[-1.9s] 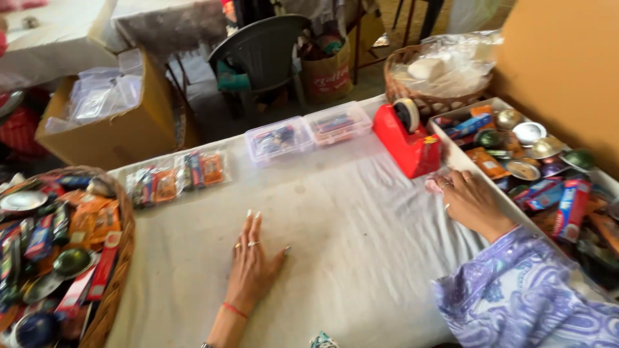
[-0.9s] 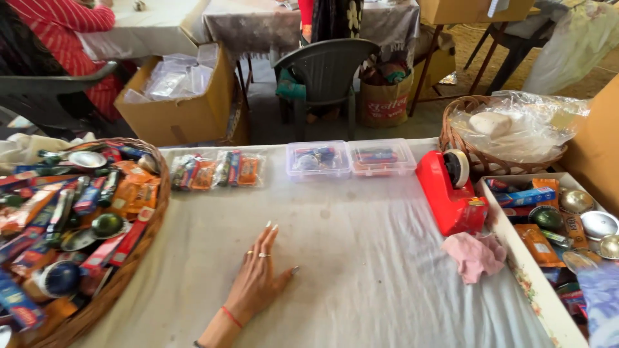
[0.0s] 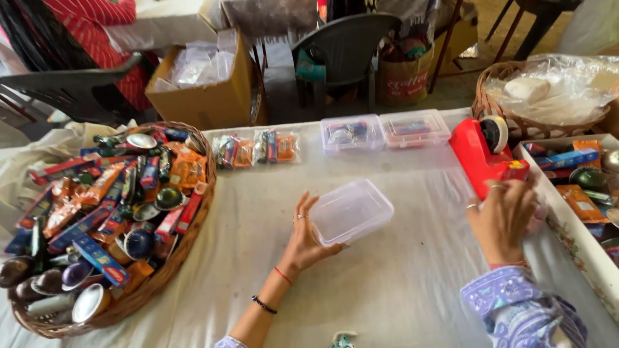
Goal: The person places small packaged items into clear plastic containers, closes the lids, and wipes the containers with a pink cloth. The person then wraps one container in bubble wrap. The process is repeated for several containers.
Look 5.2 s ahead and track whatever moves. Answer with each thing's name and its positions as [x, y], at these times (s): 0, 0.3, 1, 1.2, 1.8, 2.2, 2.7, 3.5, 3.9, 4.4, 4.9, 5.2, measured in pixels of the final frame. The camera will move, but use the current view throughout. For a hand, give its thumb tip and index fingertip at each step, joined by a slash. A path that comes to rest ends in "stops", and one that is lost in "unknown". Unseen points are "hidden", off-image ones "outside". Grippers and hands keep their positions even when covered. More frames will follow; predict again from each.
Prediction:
pink cloth: [535, 213] [539, 215] [396, 201] [390, 203] [362, 199] [353, 208] [364, 191] [329, 213] [372, 182] [358, 200] [389, 180] [390, 197]
clear plastic container: [350, 212] [356, 214] [350, 215] [350, 215] [347, 216] [352, 215] [347, 218] [362, 213] [355, 220] [343, 214] [365, 226] [348, 229]
left hand: [344, 249]/[318, 199] [354, 253]/[313, 195] [351, 253]/[314, 197] [352, 250]/[314, 196] [354, 249]/[316, 195] [352, 250]/[315, 196] [352, 253]/[314, 196] [344, 247]/[320, 200] [352, 253]/[327, 204] [347, 248]/[312, 201] [315, 221]/[316, 200] [337, 227]/[337, 208]
right hand: [471, 201]/[483, 185] [488, 212]/[504, 206] [367, 228]/[352, 207] [359, 228]/[349, 211] [365, 219]/[352, 202] [365, 219]/[353, 199] [368, 215]/[363, 195] [333, 232]/[322, 205] [384, 198]/[375, 170] [362, 217]/[352, 204] [392, 198]/[386, 188] [396, 197]/[385, 193]

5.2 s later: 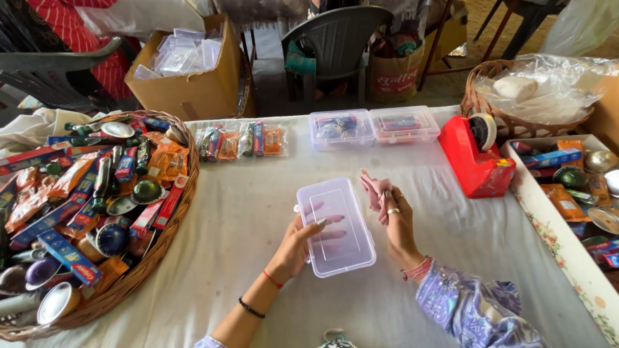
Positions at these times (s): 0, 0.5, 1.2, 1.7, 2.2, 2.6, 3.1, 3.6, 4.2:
pink cloth: [378, 194] [355, 206] [337, 208] [370, 195] [362, 215] [378, 226] [417, 184] [347, 195] [336, 232]
clear plastic container: [335, 227] [307, 206] [324, 203] [328, 204] [330, 212] [337, 217] [369, 232] [367, 227] [366, 213]
left hand: [323, 225]/[324, 205] [295, 211]/[284, 192] [302, 211]/[292, 200] [299, 208]/[305, 201] [293, 206]/[311, 202] [315, 221]/[303, 200] [347, 280]/[326, 199] [349, 286]/[329, 204] [347, 268]/[316, 202]
right hand: [384, 194]/[373, 190] [349, 220]/[348, 199] [342, 227]/[334, 204] [389, 205]/[370, 192] [371, 218]/[363, 204] [374, 214]/[375, 205] [417, 177]/[426, 171] [368, 224]/[350, 202] [344, 247]/[331, 235]

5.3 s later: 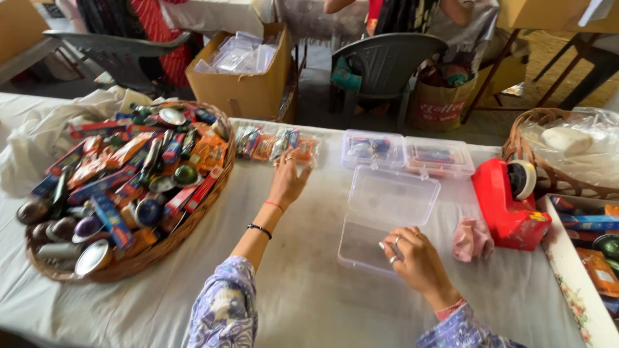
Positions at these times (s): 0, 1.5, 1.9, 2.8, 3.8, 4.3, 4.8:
clear plastic container: [385, 227] [390, 232] [398, 238] [398, 226] [390, 230] [388, 225] [389, 242]
clear packet of toiletries: [295, 147] [295, 216] [360, 218] [395, 242] [386, 245] stops
left hand: [311, 168]/[299, 149] [299, 204]/[295, 194] [354, 198]/[342, 192] [374, 219]/[363, 209] [358, 256]/[373, 232] [359, 229]/[346, 187] [335, 204]/[343, 186]
right hand: [386, 248]/[387, 243] [394, 252]/[396, 251] [438, 221]/[421, 218] [416, 230]/[417, 219] [398, 267]/[400, 232] [443, 217]/[442, 201] [421, 233]/[414, 229]

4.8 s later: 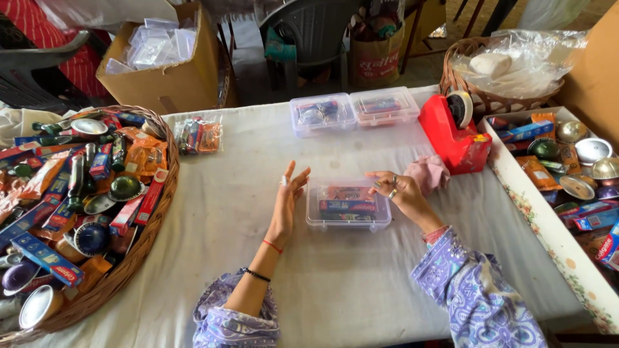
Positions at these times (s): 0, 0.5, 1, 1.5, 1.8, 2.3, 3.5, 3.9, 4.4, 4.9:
clear plastic container: [348, 203] [346, 207] [345, 206] [344, 207] [345, 208] [344, 208] [252, 170] [255, 140] [255, 124] [257, 124]
clear packet of toiletries: [347, 205] [346, 209] [345, 209] [344, 209] [344, 209] [344, 209] [256, 172] [258, 141] [256, 125] [258, 125]
left hand: [287, 181]/[292, 162] [333, 236]/[330, 186] [333, 233]/[328, 185] [330, 234]/[327, 186] [332, 233]/[328, 185] [325, 240]/[327, 187] [269, 190]/[261, 165] [278, 161]/[260, 137] [283, 153]/[258, 125] [224, 128]/[201, 123]
right hand: [376, 186]/[369, 184] [368, 241]/[361, 195] [366, 237]/[360, 196] [364, 238]/[359, 195] [366, 238]/[360, 196] [366, 241]/[356, 194] [351, 222]/[355, 187] [351, 222]/[355, 192] [351, 227]/[355, 196] [347, 225]/[349, 195]

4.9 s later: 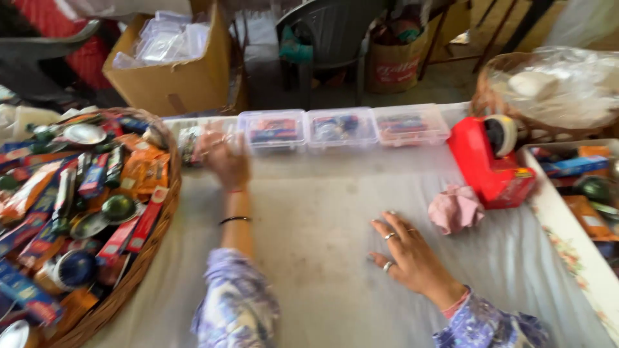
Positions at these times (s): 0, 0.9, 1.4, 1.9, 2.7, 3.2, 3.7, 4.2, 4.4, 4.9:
pink cloth: [456, 209] [456, 209] [456, 209] [456, 209] [456, 209] [456, 209] [470, 199] [451, 188] [351, 246] [351, 235]
clear plastic container: hidden hidden hidden hidden [358, 207] [360, 212] [380, 234] [370, 226] [375, 227] [379, 228]
clear packet of toiletries: [201, 145] [214, 146] [218, 196] [242, 259] [237, 242] stops
left hand: [241, 135]/[216, 129] [225, 135]/[214, 118] [236, 181]/[219, 163] [278, 232]/[236, 202] [343, 247]/[310, 202] [344, 245]/[315, 188] [359, 273]/[332, 201] [354, 268]/[324, 201] [352, 269]/[328, 206] [355, 272]/[328, 207]

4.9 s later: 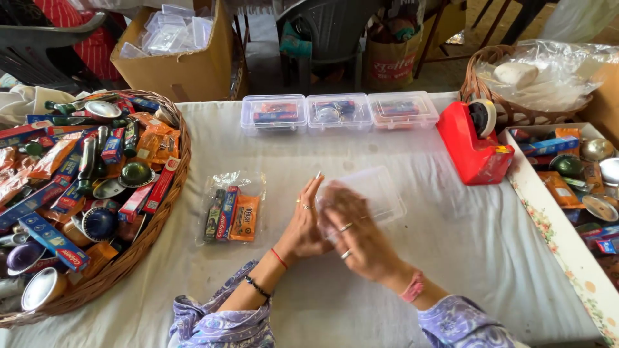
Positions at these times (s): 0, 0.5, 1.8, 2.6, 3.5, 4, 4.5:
pink cloth: [337, 201] [336, 199] [440, 169] [396, 190] [350, 227] [473, 178] [491, 209]
clear plastic container: [363, 198] [364, 201] [388, 223] [375, 211] [384, 209] [369, 207] [377, 210]
left hand: [340, 239]/[316, 178] [346, 243]/[315, 178] [363, 273]/[343, 188] [360, 255]/[322, 180] [359, 257]/[326, 182] [354, 247]/[311, 177] [355, 246]/[323, 176]
right hand: [339, 231]/[329, 201] [347, 228]/[327, 196] [431, 176]/[452, 167] [403, 200]/[402, 188] [361, 235]/[356, 228] [478, 174]/[483, 166] [406, 187]/[404, 179]

